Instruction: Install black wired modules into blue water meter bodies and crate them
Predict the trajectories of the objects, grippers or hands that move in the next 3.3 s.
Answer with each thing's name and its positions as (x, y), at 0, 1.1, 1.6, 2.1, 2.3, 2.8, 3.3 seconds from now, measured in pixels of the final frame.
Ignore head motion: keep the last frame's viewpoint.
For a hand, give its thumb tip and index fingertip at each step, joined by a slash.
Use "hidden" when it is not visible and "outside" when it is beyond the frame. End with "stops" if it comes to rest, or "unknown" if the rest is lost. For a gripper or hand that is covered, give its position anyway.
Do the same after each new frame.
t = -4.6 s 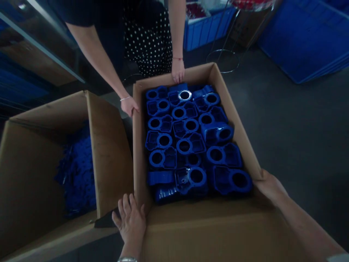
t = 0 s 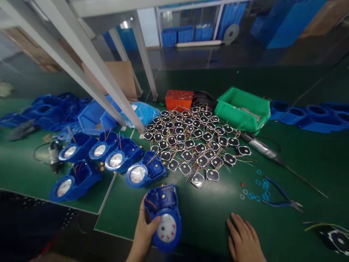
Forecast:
blue water meter body: (164, 216) (206, 228) (215, 211) (223, 226) (222, 228) (223, 229) (224, 231)
blue-handled pliers: (282, 197) (282, 197) (275, 196) (282, 223) (285, 239) (265, 230) (262, 232)
left hand: (158, 214)/(148, 195) (213, 238)/(193, 208) (214, 221)/(197, 196) (227, 242)/(216, 199) (224, 237)/(212, 196) (222, 235)/(210, 197) (217, 229)/(209, 197)
right hand: (231, 233)/(227, 221) (249, 255)/(237, 245) (288, 207)/(271, 199) unknown

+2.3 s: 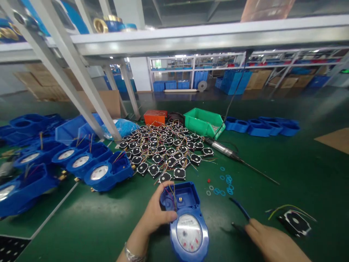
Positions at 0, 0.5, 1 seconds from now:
blue-handled pliers: (243, 218) (233, 223) (225, 220)
left hand: (176, 213)/(173, 183) (176, 215)/(171, 185) (171, 207)/(170, 183)
right hand: (266, 235)/(247, 227) (230, 238)/(228, 205) (219, 231)/(220, 203)

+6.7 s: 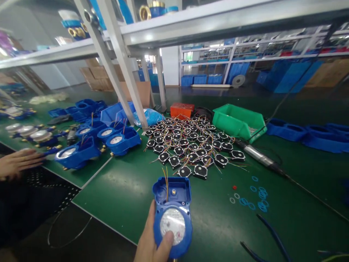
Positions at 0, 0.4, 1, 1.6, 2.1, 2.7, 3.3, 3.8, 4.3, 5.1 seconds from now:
blue water meter body: (172, 215) (202, 219) (210, 224) (221, 234) (234, 235) (231, 234) (217, 234) (212, 233) (212, 233) (221, 241)
black wired module: hidden hidden outside outside outside outside outside outside outside (297, 233)
left hand: (167, 227)/(154, 202) (198, 237)/(179, 200) (202, 213)/(184, 191) (216, 234)/(191, 191) (194, 218)/(195, 199) (198, 211)/(196, 192) (209, 204)/(199, 187) (208, 202)/(195, 187) (209, 203)/(198, 190) (243, 225)/(234, 196)

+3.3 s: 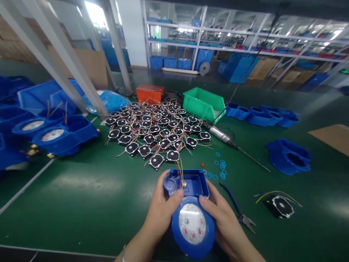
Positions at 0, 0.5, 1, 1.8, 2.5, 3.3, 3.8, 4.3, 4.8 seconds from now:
black wired module: (280, 206) (280, 206) (278, 205) (248, 191) (203, 179) (195, 187) stops
electric screwdriver: (221, 135) (221, 135) (221, 135) (221, 135) (221, 135) (221, 135) (221, 135) (221, 135) (213, 129)
left hand: (181, 187)/(172, 172) (180, 186)/(168, 173) (181, 187)/(171, 175) (212, 203)/(204, 177) (182, 179)/(174, 179) (175, 189)/(176, 198) (176, 191)/(176, 199) (194, 177)/(190, 161) (198, 191)/(195, 180)
right hand: (201, 195)/(199, 176) (210, 206)/(210, 180) (266, 201)/(277, 195) (247, 198)/(247, 180) (205, 185)/(199, 174) (197, 192)/(188, 183) (196, 193)/(187, 186) (228, 143)/(224, 139) (211, 132)/(217, 130)

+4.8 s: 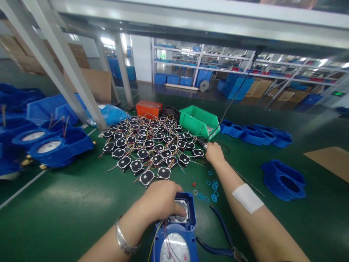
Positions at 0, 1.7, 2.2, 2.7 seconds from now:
blue water meter body: (176, 233) (174, 208) (170, 226) (172, 228)
black wired module: (180, 211) (177, 202) stops
electric screwdriver: (206, 146) hidden hidden outside
left hand: (183, 214)/(182, 202) (187, 210)/(176, 194) (183, 206)/(177, 195) (187, 196)/(180, 178)

